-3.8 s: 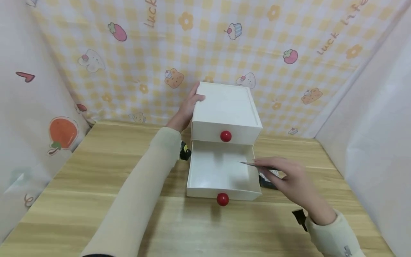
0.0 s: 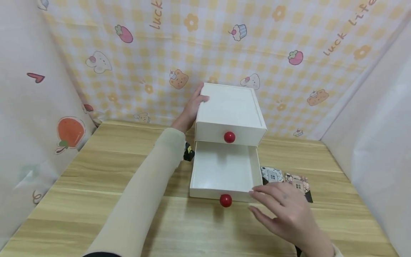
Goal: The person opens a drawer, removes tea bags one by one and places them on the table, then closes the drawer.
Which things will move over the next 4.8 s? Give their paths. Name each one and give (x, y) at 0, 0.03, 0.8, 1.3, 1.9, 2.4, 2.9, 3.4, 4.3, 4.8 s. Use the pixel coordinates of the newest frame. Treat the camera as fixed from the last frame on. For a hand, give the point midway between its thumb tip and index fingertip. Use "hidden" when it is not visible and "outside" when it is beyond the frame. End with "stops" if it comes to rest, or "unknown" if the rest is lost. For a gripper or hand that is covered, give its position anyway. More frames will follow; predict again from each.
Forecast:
white drawer with red knob: (226, 176) (226, 176) (226, 176) (226, 176) (226, 166) (226, 158) (226, 153) stops
right hand: (248, 201) (246, 203) (222, 206) (221, 203) (219, 187) (220, 173) (219, 165) (218, 159) (218, 160) (215, 169)

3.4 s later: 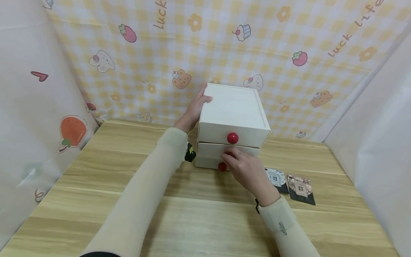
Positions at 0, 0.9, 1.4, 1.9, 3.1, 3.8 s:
right hand: (221, 160) (221, 160) (217, 170) (216, 173) (216, 167) (216, 174)

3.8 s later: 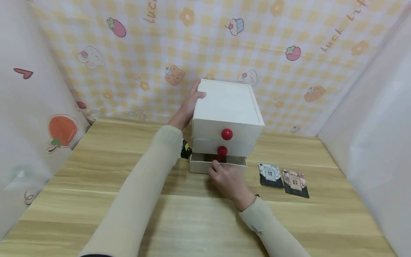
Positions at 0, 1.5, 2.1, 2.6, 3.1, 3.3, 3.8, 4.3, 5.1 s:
white drawer with red knob: (218, 163) (219, 178) stops
red and black tea bag: (215, 158) (215, 158) (215, 158) (215, 158) (216, 181) (216, 181) (215, 180) (217, 172) (230, 177)
right hand: (212, 171) (214, 198) (210, 210) (219, 188) (213, 186) (212, 187) (211, 186) (212, 176) (229, 181)

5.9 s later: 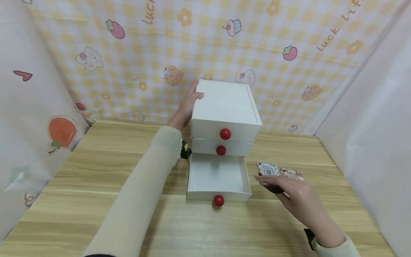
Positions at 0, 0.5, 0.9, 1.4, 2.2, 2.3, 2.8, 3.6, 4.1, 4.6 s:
red and black tea bag: (269, 184) (292, 185) (308, 181) (312, 179) (312, 184) (312, 185) (313, 187) stops
right hand: (263, 185) (286, 185) (301, 180) (314, 180) (312, 186) (310, 188) (308, 192) (276, 189) (239, 203) (218, 207)

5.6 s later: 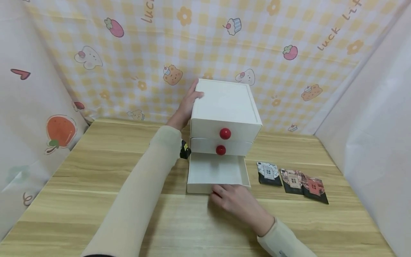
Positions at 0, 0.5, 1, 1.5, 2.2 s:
white drawer with red knob: (218, 176) (217, 168) (217, 162) stops
right hand: (215, 196) (212, 183) (213, 171) (212, 166) (212, 167)

